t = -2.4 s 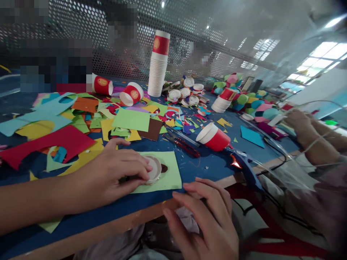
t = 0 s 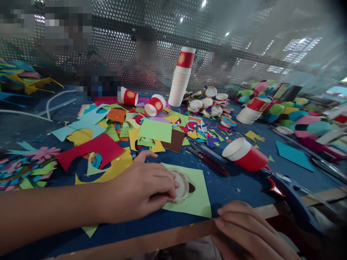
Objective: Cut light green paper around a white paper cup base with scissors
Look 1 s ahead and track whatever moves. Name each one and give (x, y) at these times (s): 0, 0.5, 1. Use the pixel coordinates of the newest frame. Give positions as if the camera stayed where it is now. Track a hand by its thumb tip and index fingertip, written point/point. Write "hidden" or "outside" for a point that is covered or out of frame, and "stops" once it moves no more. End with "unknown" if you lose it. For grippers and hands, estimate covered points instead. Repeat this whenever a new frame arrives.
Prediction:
right hand: (220, 223)/(214, 222) (221, 217)/(216, 233) (221, 216)/(214, 216)

